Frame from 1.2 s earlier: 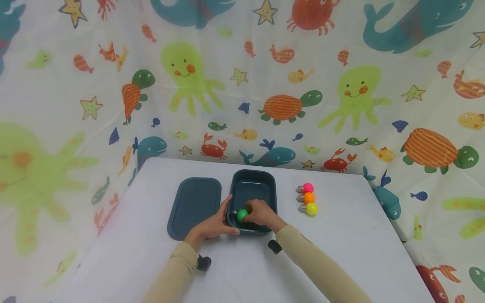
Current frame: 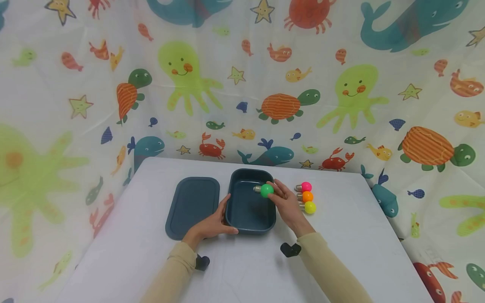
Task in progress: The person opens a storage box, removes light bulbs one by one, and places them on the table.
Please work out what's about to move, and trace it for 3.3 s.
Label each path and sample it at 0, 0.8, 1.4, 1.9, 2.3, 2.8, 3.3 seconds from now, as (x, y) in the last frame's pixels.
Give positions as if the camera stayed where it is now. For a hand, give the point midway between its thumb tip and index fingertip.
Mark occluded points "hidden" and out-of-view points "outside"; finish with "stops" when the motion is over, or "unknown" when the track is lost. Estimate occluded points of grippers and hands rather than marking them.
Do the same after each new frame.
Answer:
green light bulb: (266, 190) (289, 194) (302, 199) (303, 214) (306, 222) (310, 222) (310, 220)
right hand: (267, 186) (291, 191) (304, 197) (306, 211) (308, 217) (313, 218) (316, 216)

